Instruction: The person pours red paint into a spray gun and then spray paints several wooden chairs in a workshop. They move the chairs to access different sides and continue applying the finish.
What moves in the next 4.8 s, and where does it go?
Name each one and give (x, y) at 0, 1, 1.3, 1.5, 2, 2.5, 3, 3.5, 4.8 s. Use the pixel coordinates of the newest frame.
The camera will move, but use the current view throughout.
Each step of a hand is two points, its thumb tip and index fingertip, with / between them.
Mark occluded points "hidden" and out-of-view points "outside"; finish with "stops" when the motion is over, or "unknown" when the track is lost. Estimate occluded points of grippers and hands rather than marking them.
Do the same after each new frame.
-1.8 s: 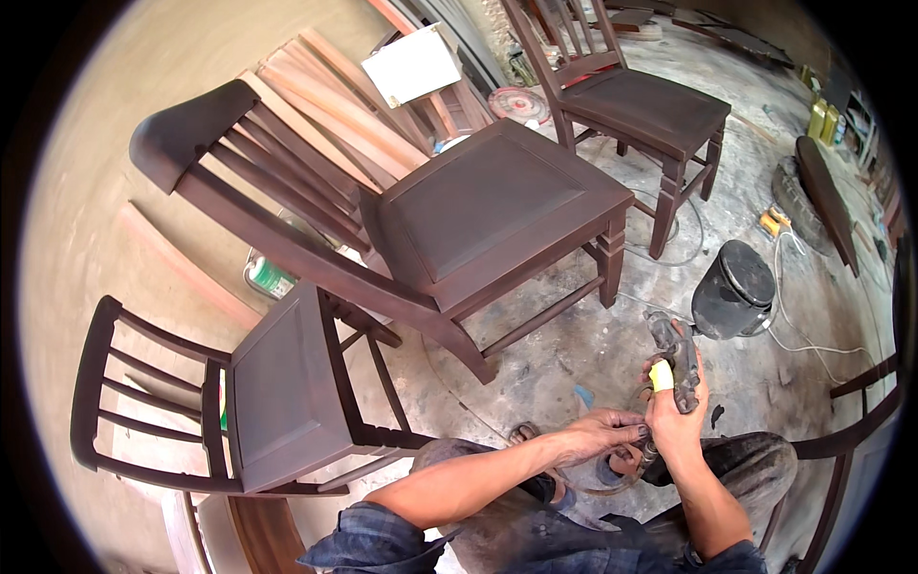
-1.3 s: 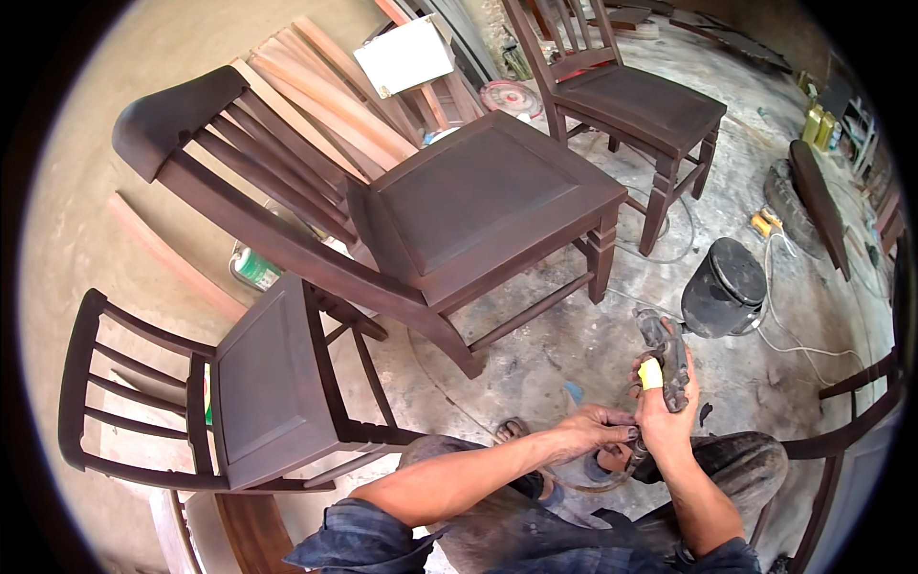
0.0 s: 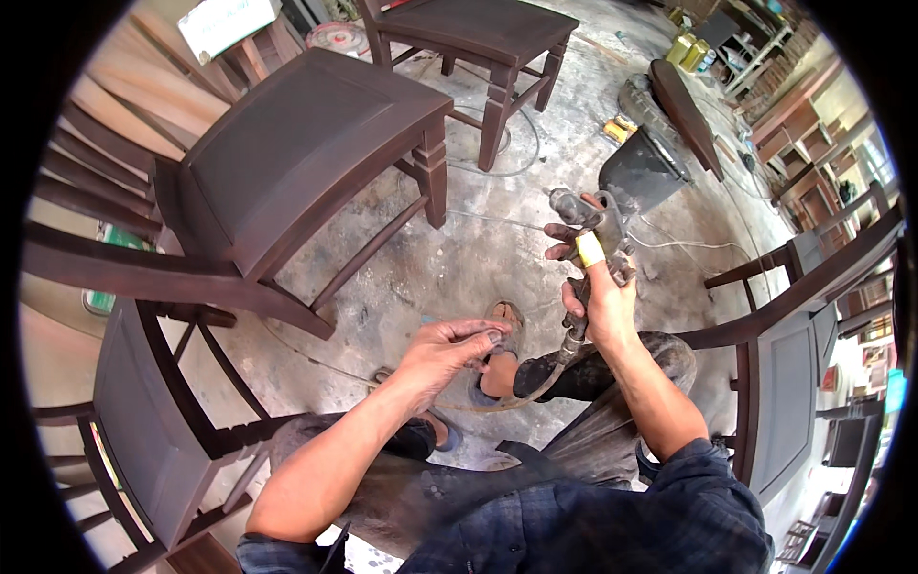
paint spray gun with black cup and air hose: (602, 227) (546, 233) (539, 239) (537, 227) (532, 224) (543, 207) (526, 226) (524, 229) (491, 252)
left hand: (493, 333)/(503, 330) (490, 428)/(488, 406) (490, 431)/(487, 406) (489, 434)/(489, 407) (486, 438)/(487, 408) (485, 439)/(487, 407) (484, 438)/(486, 408) (485, 439)/(486, 409) (488, 444)/(492, 412)
right hand: (589, 235)/(585, 200) (529, 253)/(537, 211) (523, 256)/(533, 223) (520, 235)/(526, 204) (512, 233)/(514, 202) (523, 222)/(526, 189) (510, 240)/(511, 205) (509, 242)/(509, 210) (484, 273)/(487, 236)

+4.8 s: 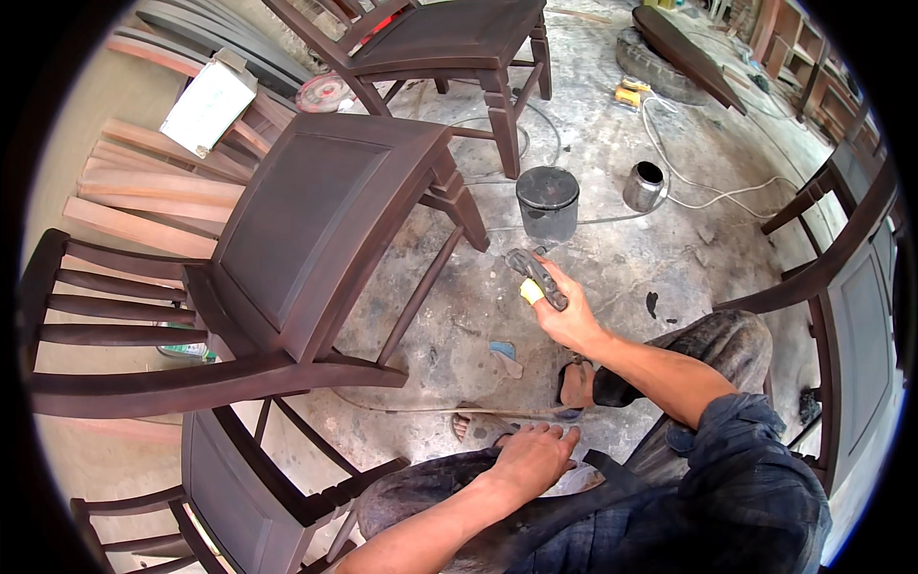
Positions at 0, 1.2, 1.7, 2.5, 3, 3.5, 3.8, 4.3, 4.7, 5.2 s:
paint spray gun with black cup and air hose: (535, 273) (540, 283) (571, 210) (533, 248) (557, 158) (471, 313) (424, 373) (428, 428) (125, 551) hidden
left hand: (571, 465)/(571, 433) (569, 461)/(570, 428) (561, 455)/(561, 424) (564, 452)/(564, 424) (570, 452)/(565, 432) (564, 477)/(558, 462) (563, 485)/(554, 469) (580, 503)/(563, 487) (576, 514)/(579, 478) (571, 517)/(577, 474)
right hand: (534, 296)/(527, 257) (540, 300)/(535, 268) (557, 239)/(547, 200) (513, 280)/(493, 235) (537, 191)/(521, 153) (460, 356)/(434, 309) (425, 416)/(396, 367) (430, 474)/(394, 414) outside/(171, 538) unknown

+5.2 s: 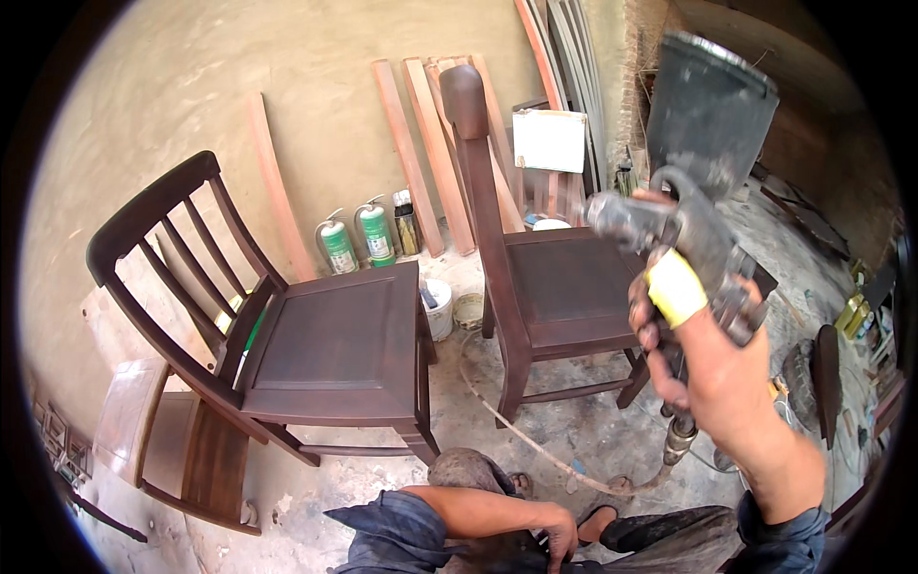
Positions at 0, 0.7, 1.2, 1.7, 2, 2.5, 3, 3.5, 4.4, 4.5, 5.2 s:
paint spray gun with black cup and air hose: (688, 237) (732, 86) (631, 369) (586, 454) (601, 438) (609, 446) (657, 428) (618, 449) (621, 447) (622, 442) (642, 462)
dark brown slat-back wooden chair: (567, 284) (567, 284) (567, 284) (567, 284) (567, 284) (567, 284) (567, 284) (567, 284) (567, 284) (567, 284) (583, 269)
left hand: outside/(563, 565) outside/(558, 565) outside/(557, 571) outside/(551, 572) outside/(551, 572) outside/(552, 572) outside/(553, 572) outside/(554, 571) outside/(566, 556) (581, 536)/(583, 515) (482, 217)/(450, 209)
right hand: (663, 275)/(639, 252) (735, 132)/(679, 135) (604, 408)/(603, 357) (580, 474)/(580, 440) (591, 458)/(596, 425) (595, 460)/(602, 429) (641, 439)/(652, 415) (605, 462)/(612, 434) (608, 460)/(613, 432) (613, 457)/(620, 427) (630, 473)/(640, 447)

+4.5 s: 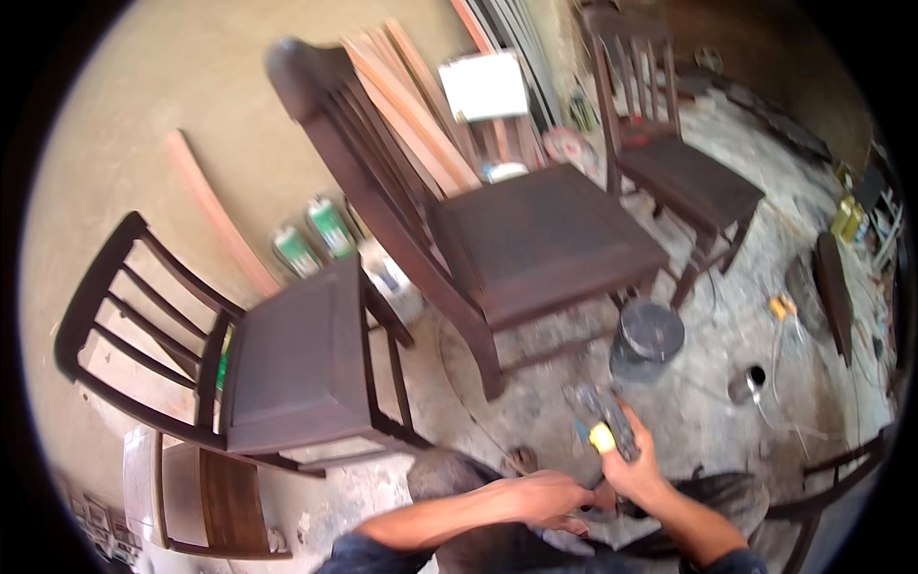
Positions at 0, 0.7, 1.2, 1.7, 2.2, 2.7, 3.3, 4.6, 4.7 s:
paint spray gun with black cup and air hose: (610, 416) (641, 428) (626, 430) (605, 431) (539, 389) (519, 400) (491, 379) (371, 367) (361, 375)
dark brown slat-back wooden chair: (535, 237) (538, 214) (503, 201) (494, 239) (442, 286) stops
dark brown slat-back wooden chair: (297, 359) (297, 359) (297, 359) (297, 359) (297, 359) (297, 360) (299, 388) (257, 339) (255, 341)
left hand: (579, 528)/(580, 501) (390, 191)/(356, 192) (358, 148)/(334, 157) (387, 195)/(336, 207) outside/(417, 563) (217, 432)/(222, 460) (185, 455)/(196, 457) (147, 372)/(157, 376) (147, 372)/(156, 375)
right hand: (601, 436)/(605, 399) (628, 444)/(636, 411) (618, 447)/(623, 416) (596, 453)/(597, 421) (533, 414)/(522, 377) (515, 426)/(501, 390) (491, 400)/(480, 366) (367, 395)/(355, 342) (360, 404)/(347, 351)

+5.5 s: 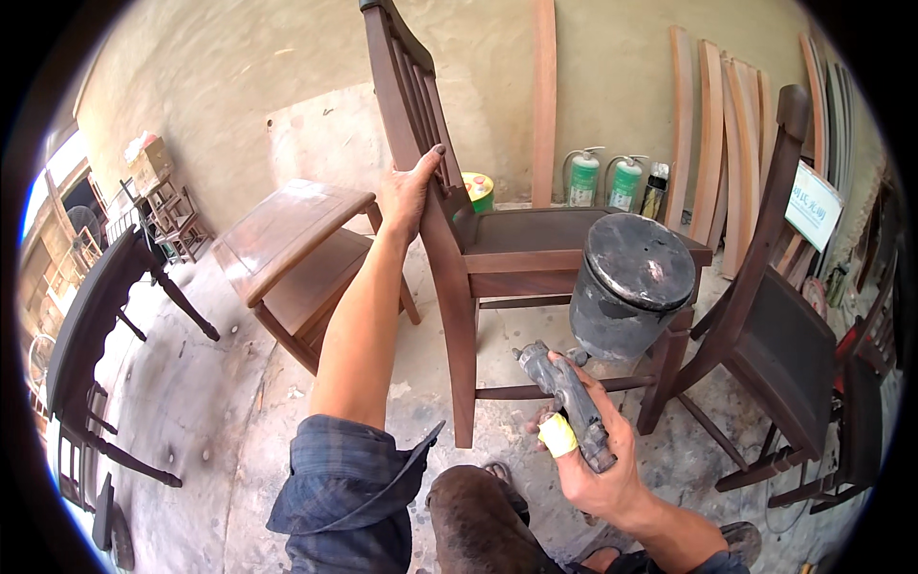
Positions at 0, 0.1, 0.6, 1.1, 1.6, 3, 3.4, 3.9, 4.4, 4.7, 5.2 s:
paint spray gun with black cup and air hose: (569, 395) (569, 394) (573, 392) (584, 387) (565, 387) (733, 385) (754, 388) (744, 411) (690, 418) (620, 424) (566, 479)
dark brown slat-back wooden chair: (545, 234) (546, 234) (556, 234) (558, 234) (556, 235) (585, 243) (591, 243) (589, 244) (572, 239) (560, 242) (566, 245)
left hand: (441, 152)/(432, 159) (441, 150)/(432, 160) (440, 151)/(430, 159) (440, 152)/(430, 159) (440, 150)/(432, 160) (429, 152)/(427, 183) (425, 151)/(426, 185) (421, 152)/(425, 181) (432, 151)/(432, 166) (438, 149)/(435, 166) (442, 141)/(441, 172)
right hand: (550, 432)/(558, 363) (551, 434)/(556, 367) (556, 428)/(562, 365) (566, 422)/(576, 358) (550, 425)/(555, 361) (712, 401)/(728, 358) (734, 404)/(748, 365) (728, 421)/(736, 396) (672, 446)/(687, 397) (603, 462)/(608, 405) (561, 509)/(554, 466)

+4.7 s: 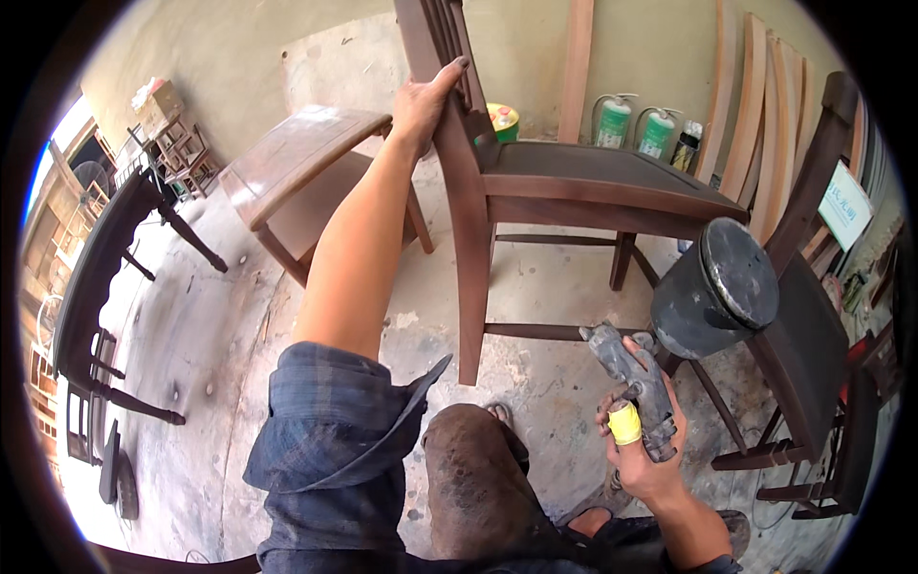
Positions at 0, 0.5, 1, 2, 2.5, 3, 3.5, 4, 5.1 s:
paint spray gun with black cup and air hose: (638, 376) (572, 430) (583, 382) (537, 444) (576, 422) (588, 457) (573, 467) (525, 485) hidden
dark brown slat-back wooden chair: (588, 172) (591, 178) (585, 177) (588, 180) (580, 220) (574, 264) (555, 285) (547, 320) (547, 320)
left hand: (460, 65)/(457, 83) (465, 56)/(462, 90) (462, 53)/(461, 86) (465, 50)/(463, 76) (458, 104)/(449, 119) (464, 189)/(445, 177) (460, 233)/(434, 195) (361, 293)/(352, 255) (434, 412)/(414, 416)
right hand: (615, 417)/(627, 353) (563, 463)/(561, 414) (568, 425)/(567, 381) (531, 463)/(528, 428) (566, 459)/(563, 403) (574, 491)/(574, 443) (558, 498)/(557, 460) (526, 507)/(517, 462) unknown

